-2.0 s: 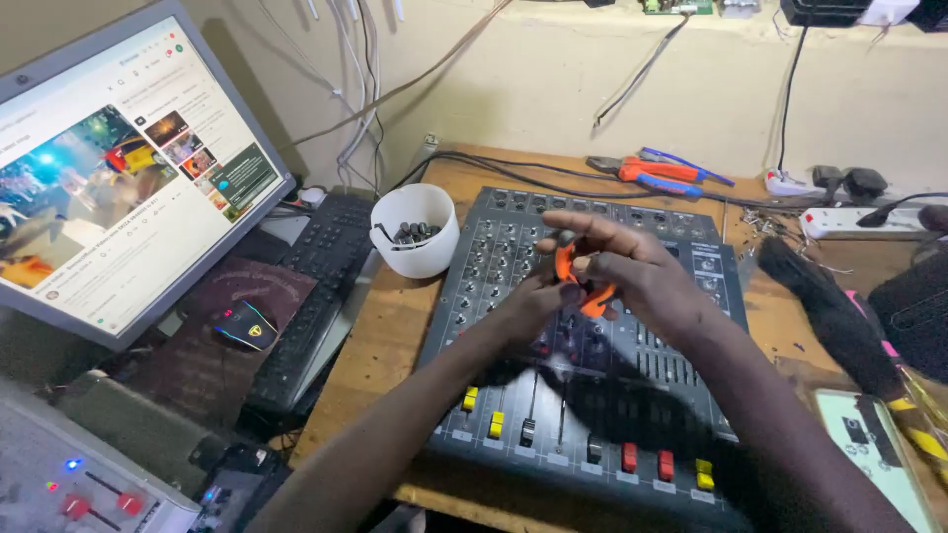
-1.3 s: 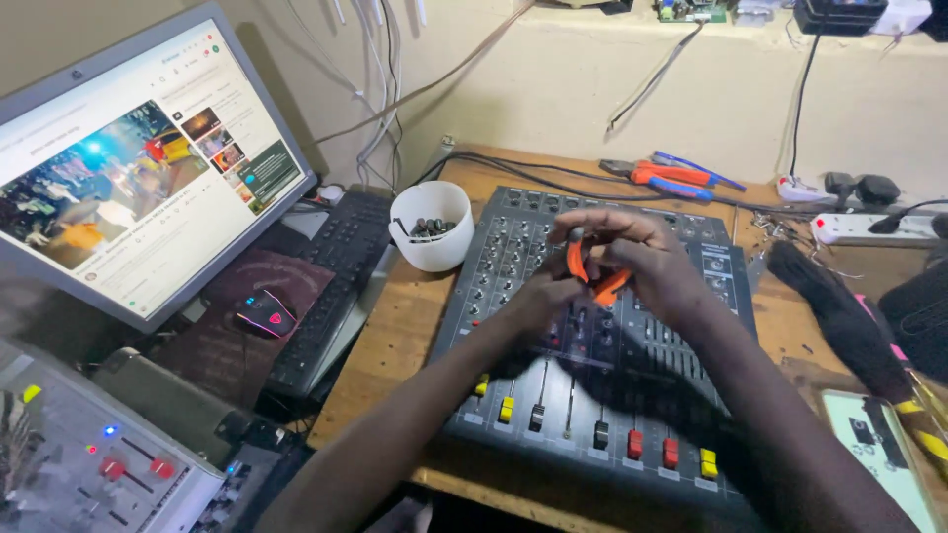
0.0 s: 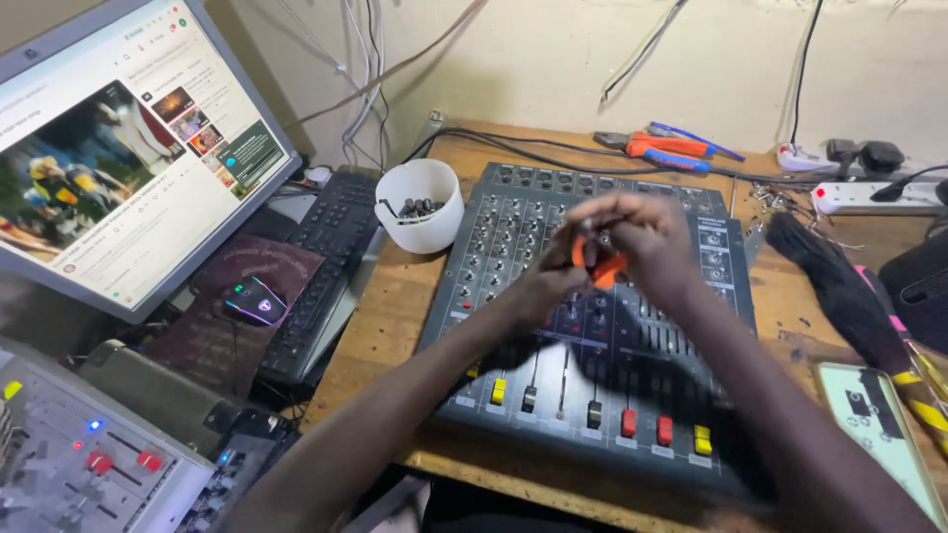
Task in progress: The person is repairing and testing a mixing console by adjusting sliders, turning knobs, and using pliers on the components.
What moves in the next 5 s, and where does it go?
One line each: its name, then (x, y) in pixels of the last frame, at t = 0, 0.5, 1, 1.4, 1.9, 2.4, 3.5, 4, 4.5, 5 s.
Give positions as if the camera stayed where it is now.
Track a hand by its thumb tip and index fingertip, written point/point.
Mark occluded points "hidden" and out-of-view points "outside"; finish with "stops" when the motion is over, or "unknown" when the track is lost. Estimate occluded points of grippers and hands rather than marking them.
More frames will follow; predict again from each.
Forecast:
orange-handled pliers with grey tips: (595, 265) (593, 271) (591, 279) (591, 279) (591, 275) (589, 268) (602, 263) (591, 259) (595, 278) (591, 285)
left hand: (584, 279)/(594, 248) (578, 281)/(588, 269) (590, 281)/(610, 246) (598, 299)/(612, 276) (579, 293)/(607, 263) (576, 295)/(598, 279) (597, 283)/(616, 257) (587, 278)/(614, 256) (589, 303)/(593, 294) (584, 288)/(605, 289)
right hand: (615, 232)/(573, 207) (598, 244)/(546, 189) (590, 262)/(556, 232) (580, 251)/(531, 224) (596, 270)/(562, 189) (593, 258)/(567, 191) (611, 253)/(578, 186) (592, 252)/(565, 187) (587, 256)/(552, 250) (590, 258)/(571, 189)

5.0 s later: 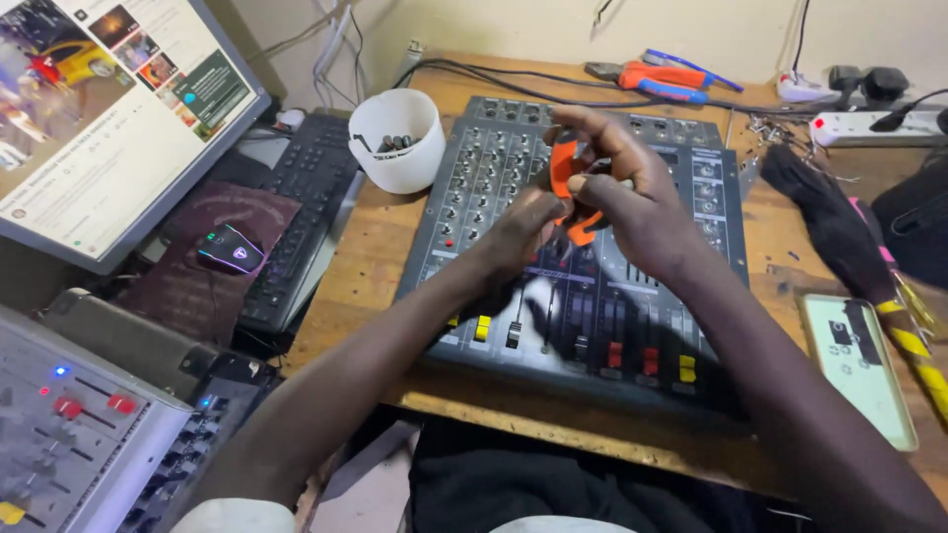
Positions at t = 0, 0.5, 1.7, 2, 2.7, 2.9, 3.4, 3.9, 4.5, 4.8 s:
orange-handled pliers with grey tips: (572, 200) (592, 205) (779, 244) (762, 256) stops
left hand: (567, 219)/(589, 219) (594, 243)/(604, 198) (567, 254)/(565, 248) (568, 256)/(568, 243) (568, 268)/(563, 241) (567, 275)/(544, 259) (569, 276)/(560, 243) (569, 273)/(547, 252) (569, 257)/(561, 242) (579, 250)/(561, 237)
right hand: (572, 178)/(552, 103) (600, 177)/(582, 183) (808, 191)/(787, 166) (770, 199)/(785, 196) (694, 182)/(687, 164) (676, 195)/(668, 176) (674, 195)/(666, 179) (676, 195)/(665, 180) stops

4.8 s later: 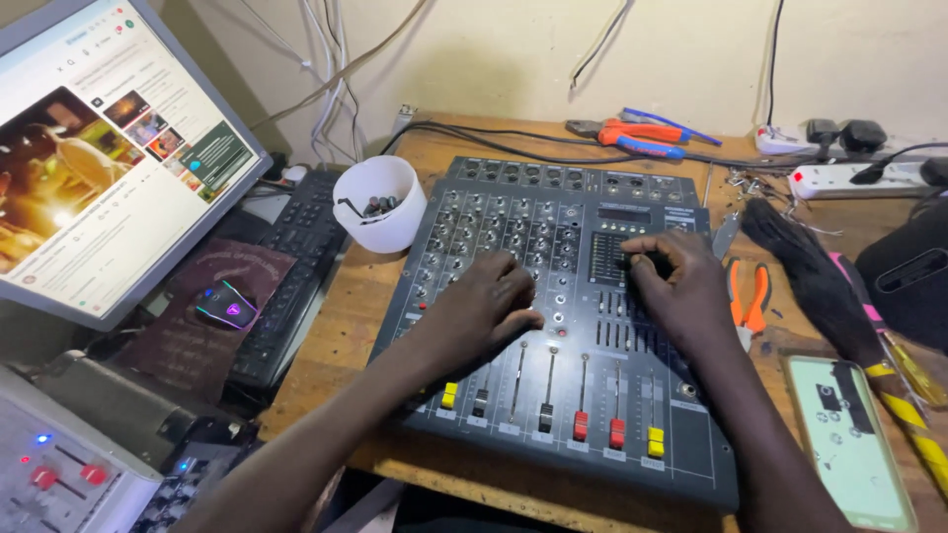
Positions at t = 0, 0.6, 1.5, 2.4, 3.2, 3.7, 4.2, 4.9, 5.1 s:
orange-handled pliers with grey tips: (747, 309) (747, 309) (747, 309) (747, 309) (747, 309) (747, 309) (747, 309) (739, 272) (791, 256)
left hand: (541, 318)/(526, 303) (528, 322)/(531, 303) (535, 317)/(521, 304) (538, 309)/(523, 297) (540, 307)/(528, 302) (535, 312)/(534, 302) (532, 312)/(525, 301) (524, 256)/(523, 252) (514, 252)/(512, 250)
right hand: (640, 261)/(627, 249) (640, 266)/(629, 254) (607, 285)/(594, 284) (606, 291)/(596, 285) (606, 291)/(598, 284) (607, 291)/(596, 284) (609, 294)/(599, 287) (723, 286)/(741, 297) (787, 217)/(807, 198)

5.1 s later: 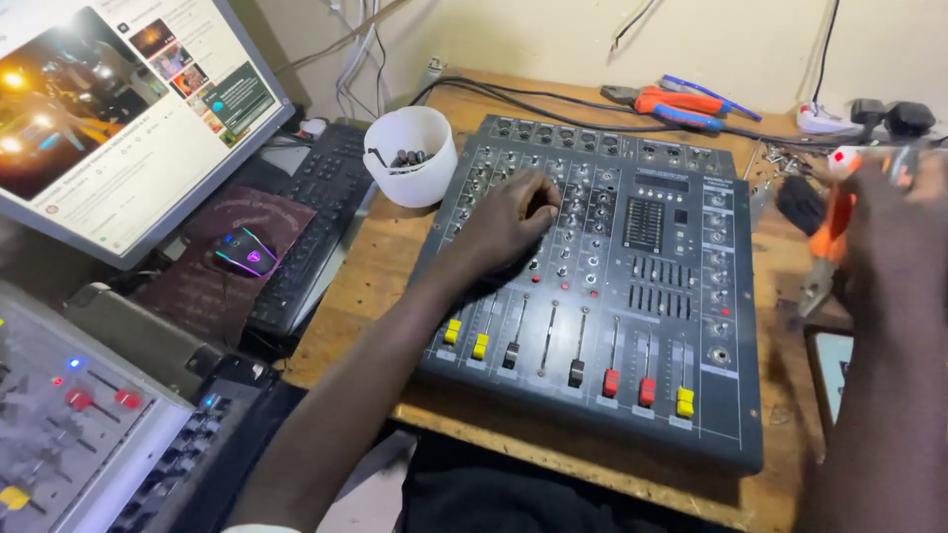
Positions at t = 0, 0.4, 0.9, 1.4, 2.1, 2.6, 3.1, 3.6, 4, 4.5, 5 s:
orange-handled pliers with grey tips: (831, 240) (600, 219) (586, 227) (578, 232) (579, 233) (582, 242) (712, 243) (722, 274) (718, 280) stops
left hand: (551, 214)/(550, 212) (585, 217)/(590, 190) (585, 226)/(602, 200) (564, 229)/(585, 217) (596, 264)/(566, 219) (607, 289)/(561, 258) (559, 273)/(562, 271) (576, 285)/(570, 268) (586, 280)/(555, 267) (591, 276)/(565, 272) (582, 275)/(559, 261)
right hand: (837, 198)/(860, 179) (594, 188)/(607, 125) (584, 247)/(612, 147) (575, 220)/(585, 156) (638, 110)/(576, 108) (572, 141)/(582, 191) (775, 69)/(748, 114) (782, 126)/(757, 171) (773, 143)/(752, 183) (764, 147)/(752, 185) (764, 148)/(752, 185)

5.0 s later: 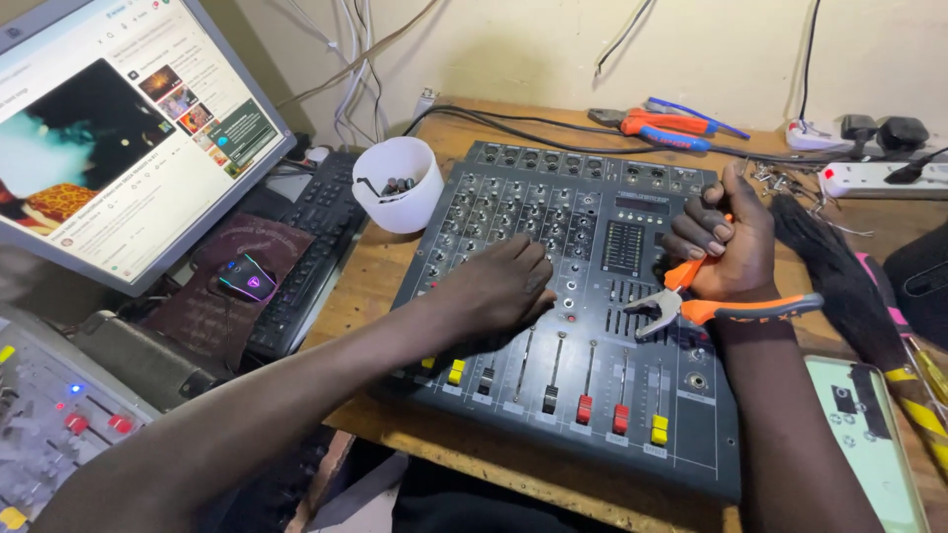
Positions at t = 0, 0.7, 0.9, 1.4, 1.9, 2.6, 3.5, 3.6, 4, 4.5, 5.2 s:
orange-handled pliers with grey tips: (695, 301) (694, 300) (693, 299) (703, 300) (736, 276) (802, 302) (768, 326) stops
left hand: (556, 297)/(536, 283) (541, 282)/(539, 270) (550, 281)/(532, 270) (555, 280)/(535, 269) (548, 272)/(537, 275) (541, 274)/(540, 275) (548, 277)/(543, 266) (540, 277)/(547, 273) (559, 269)/(534, 267) (535, 257)/(528, 269) (514, 267)/(528, 270)
right hand: (729, 165)/(719, 202) (732, 166)/(709, 198) (730, 167)/(708, 197) (741, 160)/(710, 191) (849, 168)/(814, 225) (930, 216)/(884, 250) (723, 274)/(718, 254) (709, 247)/(713, 219) (594, 227)/(599, 207) (574, 265)/(573, 254) (571, 257)/(570, 252)

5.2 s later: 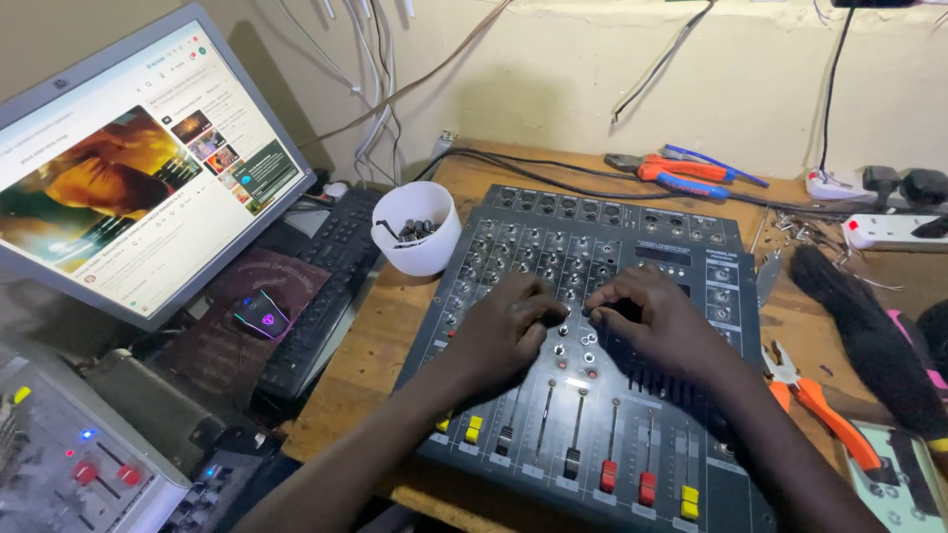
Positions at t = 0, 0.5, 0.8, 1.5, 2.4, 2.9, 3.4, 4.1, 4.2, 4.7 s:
left hand: (537, 327)/(550, 329) (535, 327)/(544, 337) (555, 338)/(560, 332) (572, 320)/(574, 311) (549, 319)/(558, 321) (552, 319)/(557, 319) (573, 316)/(571, 302) (575, 320)/(581, 297) (573, 310)/(581, 301) (569, 321)/(575, 303)

